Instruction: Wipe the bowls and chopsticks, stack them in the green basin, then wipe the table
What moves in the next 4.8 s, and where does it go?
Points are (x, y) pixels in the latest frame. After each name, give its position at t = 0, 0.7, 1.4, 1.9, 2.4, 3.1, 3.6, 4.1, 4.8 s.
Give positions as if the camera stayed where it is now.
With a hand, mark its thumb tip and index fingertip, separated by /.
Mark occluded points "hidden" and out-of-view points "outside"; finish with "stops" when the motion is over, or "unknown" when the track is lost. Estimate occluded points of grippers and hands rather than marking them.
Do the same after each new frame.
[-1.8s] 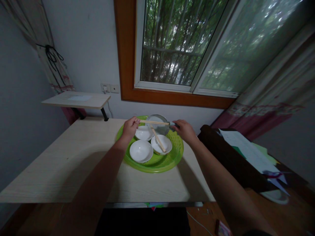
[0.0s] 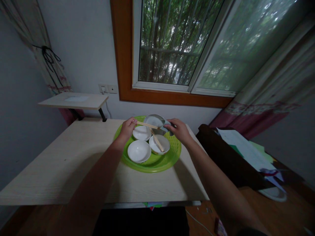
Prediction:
pair of wooden chopsticks: (146, 125) (143, 127) (138, 118) (141, 126) (143, 123) (143, 126) (144, 128) (155, 125) (156, 120)
grey-blue cloth: (168, 126) (147, 130) (163, 122) (145, 128) (147, 128) (147, 129) (148, 132) (155, 125) (154, 125)
left hand: (137, 120)/(135, 125) (137, 121)/(135, 126) (123, 114)/(124, 121) (139, 121)/(138, 126) (140, 121)/(140, 120) (141, 123)/(139, 125) (139, 121)/(138, 123) (147, 131)/(145, 132) (149, 135)/(146, 137)
right hand: (165, 125)/(164, 123) (145, 130)/(144, 129) (162, 117)/(161, 118) (144, 130)/(143, 123) (147, 129)/(145, 127) (144, 131)/(145, 130) (145, 132)/(146, 132) (156, 119)/(156, 120) (155, 121)/(155, 122)

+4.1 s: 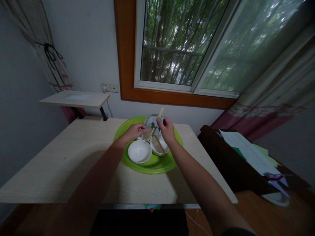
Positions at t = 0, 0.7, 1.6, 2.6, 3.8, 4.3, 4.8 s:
grey-blue cloth: (157, 125) (155, 126) (156, 126) (154, 127) (155, 126) (165, 123) (165, 123)
left hand: (148, 131)/(146, 132) (150, 135)/(147, 138) (148, 137)/(145, 138) (148, 136)/(145, 138) (147, 134)/(146, 135) (147, 135)/(144, 138) (146, 136)/(144, 138)
right hand: (158, 120)/(157, 120) (156, 121)/(156, 122) (158, 120)/(157, 122) (156, 121)/(155, 122) (158, 120)/(157, 122) (169, 116)/(166, 120) (169, 116)/(166, 119)

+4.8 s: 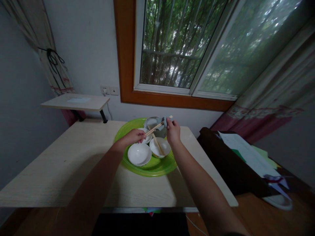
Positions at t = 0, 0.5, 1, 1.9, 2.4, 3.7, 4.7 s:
grey-blue cloth: (164, 125) (154, 130) (154, 129) (161, 126) (154, 127) stops
left hand: (146, 138)/(143, 141) (146, 137)/(144, 139) (147, 136)/(146, 139) (148, 134)/(148, 139) (147, 134)/(144, 137) (146, 131)/(145, 134) (146, 129)/(142, 133)
right hand: (168, 119)/(165, 122) (156, 124)/(156, 125) (156, 124)/(155, 124) (163, 120)/(163, 120) (157, 123)/(157, 122) (156, 124)/(155, 123) (154, 126)/(153, 124)

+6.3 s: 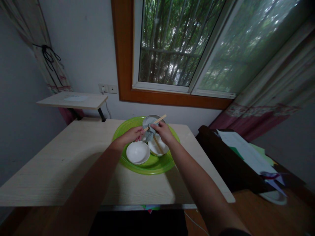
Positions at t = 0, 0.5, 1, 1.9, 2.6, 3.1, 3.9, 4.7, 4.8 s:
grey-blue cloth: (149, 130) (153, 127) (158, 125) (154, 127) (154, 127) (154, 126) (155, 125) (155, 125) (151, 129)
right hand: (152, 125)/(152, 124) (157, 121)/(157, 121) (162, 118)/(161, 119) (157, 120)/(158, 121) (157, 121)/(157, 122) unknown

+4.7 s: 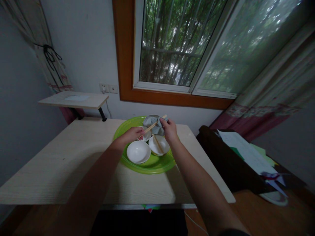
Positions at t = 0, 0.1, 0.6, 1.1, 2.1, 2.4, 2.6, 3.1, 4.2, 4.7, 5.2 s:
pair of wooden chopsticks: (154, 125) (153, 125) (153, 125) (155, 123) (155, 124) (156, 125) (156, 126) (155, 126) (144, 124) (145, 124) (134, 119)
grey-blue cloth: (156, 125) (151, 129) (160, 124) (151, 129) (158, 124) (158, 123) (159, 123) (156, 124) (149, 128) (149, 127) (160, 124)
left hand: (146, 134)/(143, 136) (146, 133)/(143, 136) (146, 133)/(144, 136) (146, 132)/(144, 136) (141, 122)/(142, 123) (141, 122)/(143, 124) (142, 123)/(143, 124) (141, 123)/(142, 124) (141, 125)/(141, 120) (138, 121)/(138, 122) (129, 116)/(129, 114)
right hand: (160, 119)/(160, 120) (156, 122)/(156, 122) (163, 118)/(163, 120) (155, 122)/(154, 124) (159, 120)/(159, 118) (160, 120)/(160, 119) (160, 120)/(160, 118) (156, 121)/(156, 120) (148, 130)/(145, 128) (149, 129)/(147, 126) (159, 124)/(157, 123)

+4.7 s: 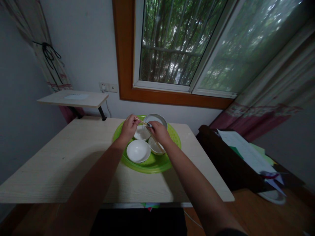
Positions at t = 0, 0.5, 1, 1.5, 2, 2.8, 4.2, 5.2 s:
pair of wooden chopsticks: (145, 123) (134, 118) (143, 124) (139, 122) (137, 122) (137, 120) (157, 140) (157, 140)
grey-blue cloth: (149, 126) (160, 123) (147, 128) (149, 128) (154, 124) (152, 129) (157, 124) (142, 126)
left hand: (138, 120)/(138, 122) (129, 115)/(129, 113) (141, 122)/(139, 124) (131, 116)/(131, 118) (129, 115)/(128, 117) (125, 114)/(124, 115) (138, 122)/(139, 121) (125, 119)/(125, 118)
right hand: (149, 128)/(147, 125) (159, 123)/(157, 122) (145, 130)/(144, 125) (148, 131)/(147, 129) (154, 123)/(153, 121) (151, 131)/(150, 129) (157, 121)/(157, 118) (145, 127)/(147, 125)

